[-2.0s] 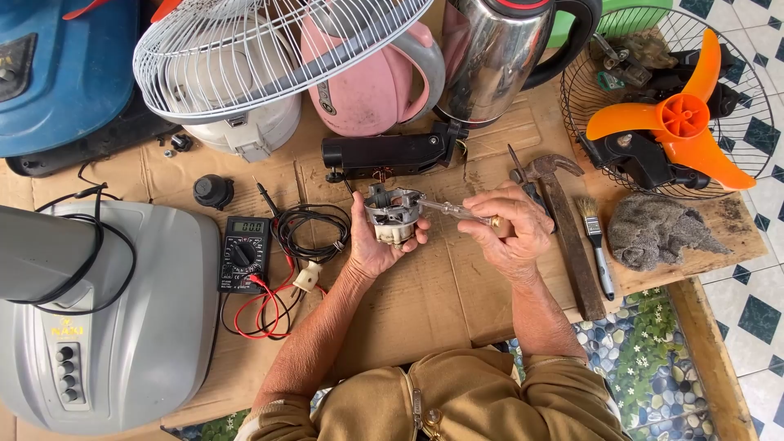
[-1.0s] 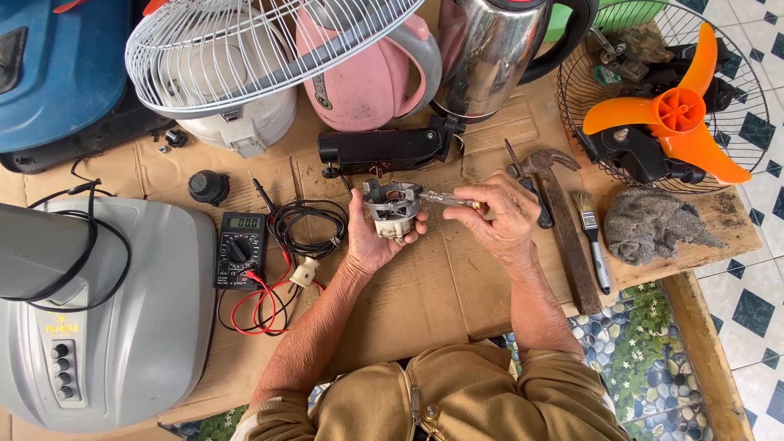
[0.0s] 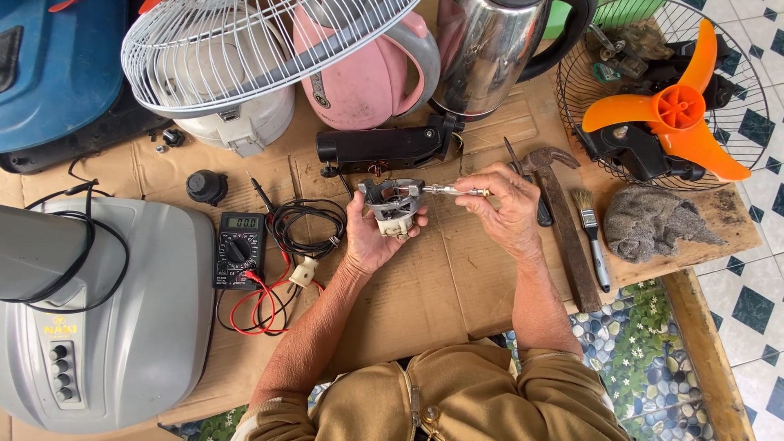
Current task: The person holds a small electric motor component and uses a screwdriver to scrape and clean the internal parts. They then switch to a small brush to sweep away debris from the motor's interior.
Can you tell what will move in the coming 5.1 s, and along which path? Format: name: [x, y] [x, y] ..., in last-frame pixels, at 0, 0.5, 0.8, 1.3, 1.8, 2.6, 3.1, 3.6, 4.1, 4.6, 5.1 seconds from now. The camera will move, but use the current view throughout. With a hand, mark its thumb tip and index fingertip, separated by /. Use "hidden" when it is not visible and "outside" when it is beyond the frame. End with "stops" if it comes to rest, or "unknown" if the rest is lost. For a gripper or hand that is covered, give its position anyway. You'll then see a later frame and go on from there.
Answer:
gray metal fan motor housing: [392, 203] [395, 202] [392, 200] [394, 201] [394, 201] [399, 200] [401, 204] [400, 203] [400, 211] [396, 217] [393, 223]
clear-handled tester screwdriver: [446, 190] [453, 187] [453, 185] [455, 183] [455, 180] [459, 176] [460, 179] [460, 182] [458, 192] [446, 199] [422, 217]
left hand: [352, 191]/[409, 191] [361, 198]/[406, 184] [362, 201]/[403, 180] [366, 205]/[404, 179] [360, 199]/[403, 184] [373, 208]/[400, 177] [372, 209]/[409, 180] [372, 209]/[409, 181] [362, 200]/[417, 195] [356, 194]/[420, 213] [358, 193]/[421, 226]
right hand: [453, 195]/[457, 184] [458, 192]/[465, 179] [462, 187]/[467, 178] [465, 182]/[474, 171] [471, 184]/[475, 168] [489, 160]/[485, 168] [482, 172]/[477, 166] [476, 175]/[478, 170] [470, 194]/[476, 182] [454, 206]/[461, 192] [441, 230]/[419, 231]

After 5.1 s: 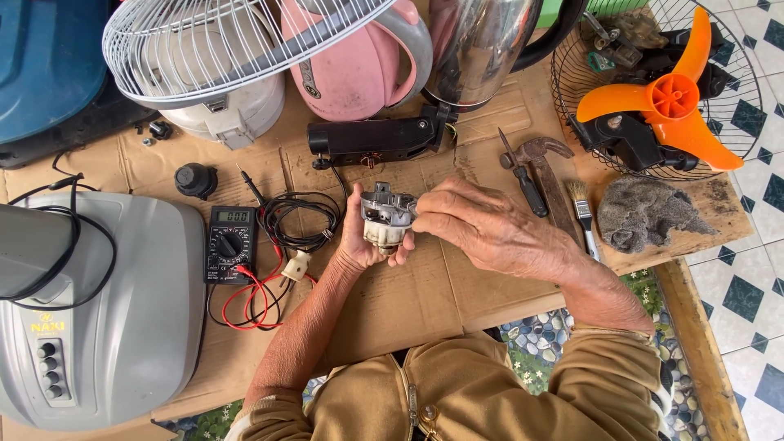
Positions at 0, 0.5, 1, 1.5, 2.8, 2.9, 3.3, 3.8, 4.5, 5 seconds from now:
gray metal fan motor housing: [386, 217] [378, 209] [362, 202] [378, 224] [374, 205] [376, 212] [386, 219] [376, 213] [379, 221] [380, 221]
clear-handled tester screwdriver: [414, 209] [427, 231] [442, 211] [436, 217] [430, 222] [430, 235] [441, 253] [418, 227] [419, 243] [420, 242]
left hand: [351, 187]/[415, 220] [333, 200]/[401, 175] [342, 238]/[357, 157] [382, 278]/[379, 185] [356, 211]/[361, 173] [359, 225]/[368, 182] [370, 233]/[381, 188] [358, 222]/[367, 190] [362, 230]/[369, 196] [359, 233]/[366, 196]
right hand: [434, 222]/[411, 224] [444, 251]/[445, 242] [468, 213]/[477, 208] [446, 219]/[438, 210] [455, 223]/[445, 244] [453, 230]/[445, 262] [448, 231]/[413, 256] [424, 239]/[424, 223] [429, 250]/[420, 262] [434, 242]/[427, 257]

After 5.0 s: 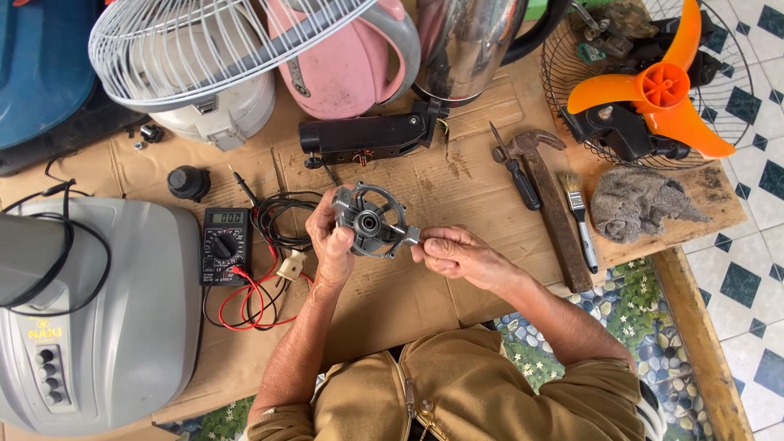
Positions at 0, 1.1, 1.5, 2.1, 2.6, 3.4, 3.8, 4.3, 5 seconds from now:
gray metal fan motor housing: [371, 220] [371, 217] [366, 186] [358, 179] [229, 173] [353, 184] [363, 191] [360, 192] [364, 186]
clear-handled tester screwdriver: [412, 240] [423, 208] [427, 197] [418, 214] [415, 252] [447, 210] [440, 223] [435, 225] [443, 218]
left hand: [349, 233]/[357, 196] [329, 237]/[378, 198] [367, 252]/[404, 211] [325, 211]/[380, 155] [198, 219]/[269, 152] [352, 210]/[359, 152] [357, 214]/[371, 162] [351, 203]/[362, 169] [338, 187]/[354, 168]
right hand: [426, 240]/[419, 256] [432, 212]/[436, 200] [427, 204]/[433, 187] [414, 220]/[422, 205] [430, 253]/[420, 275] [452, 227]/[446, 214] [442, 231]/[441, 219] [439, 229]/[438, 218] [449, 225]/[447, 211]

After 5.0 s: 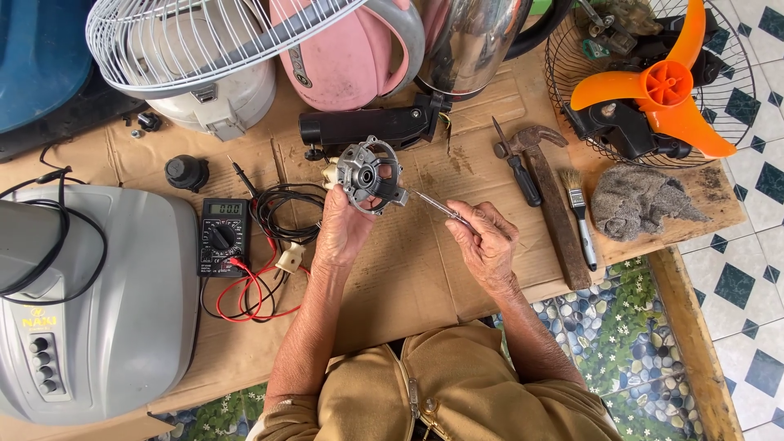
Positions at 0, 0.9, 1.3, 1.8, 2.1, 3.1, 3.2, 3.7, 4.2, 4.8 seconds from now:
gray metal fan motor housing: [368, 176] [361, 180] [376, 188] [381, 192] [382, 197] [388, 202] stops
clear-handled tester screwdriver: [446, 211] [454, 206] [441, 206] [437, 212] [453, 211] [448, 208] [448, 207] [452, 204] [449, 200] [548, 197]
left hand: [341, 177]/[358, 157] [314, 170]/[354, 157] [335, 173]/[359, 176] [344, 172]/[367, 179] [349, 173]/[371, 183] [352, 181]/[374, 188] [353, 180]/[376, 187] [363, 184]/[379, 180] [358, 179]/[384, 179] [357, 190]/[377, 182]
right hand: [452, 217]/[450, 203] [453, 211]/[463, 207] [446, 208]/[447, 203] [442, 219]/[442, 208] [454, 218]/[455, 211] [452, 214]/[456, 209] [452, 214]/[457, 207] [451, 208]/[462, 196] [451, 206]/[457, 196] [617, 241]/[620, 230]

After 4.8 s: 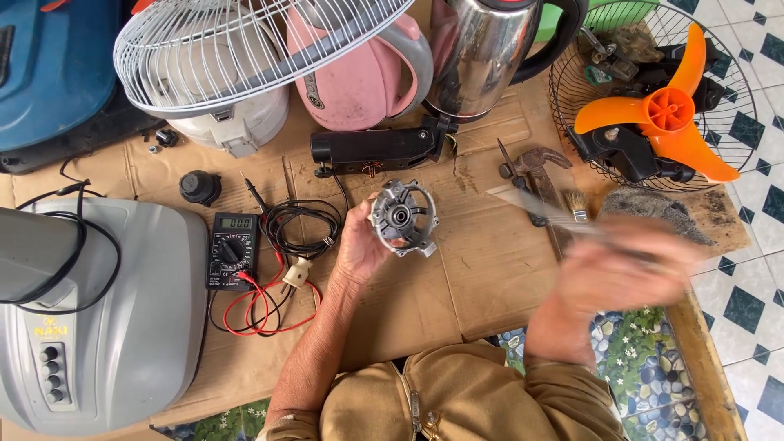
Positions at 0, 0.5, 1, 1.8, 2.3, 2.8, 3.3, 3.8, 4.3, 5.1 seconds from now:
gray metal fan motor housing: [403, 217] [381, 209] [380, 211] [390, 212] [389, 212] [389, 221] [379, 229] [377, 231] [365, 218] [368, 227]
clear-handled tester screwdriver: [557, 217] [746, 233] [597, 253] [396, 279] [383, 290] [368, 303] [352, 318] [782, 83] [428, 199] [401, 238]
left hand: [369, 205]/[388, 198] [352, 199]/[386, 194] [350, 200]/[383, 196] [360, 199]/[389, 191] [359, 199]/[389, 194] [356, 213]/[386, 210] [346, 211]/[389, 215] [343, 203]/[386, 219] [324, 204]/[371, 207] [328, 201]/[373, 206]
right hand: [626, 261]/[630, 250] [750, 293]/[716, 270] [761, 276]/outside [451, 268]/[475, 294] unknown

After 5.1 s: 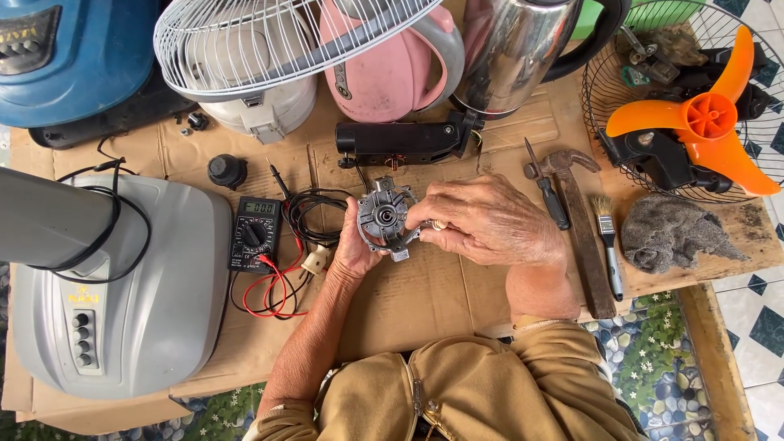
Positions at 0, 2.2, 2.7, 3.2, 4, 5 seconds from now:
clear-handled tester screwdriver: [423, 229] [315, 400] outside [353, 273] [693, 95] [457, 211]
right hand: [422, 230]/[413, 226] [384, 357]/[356, 343] outside [413, 285]/[391, 280] [734, 184]/[728, 139] [468, 220]/[466, 215]

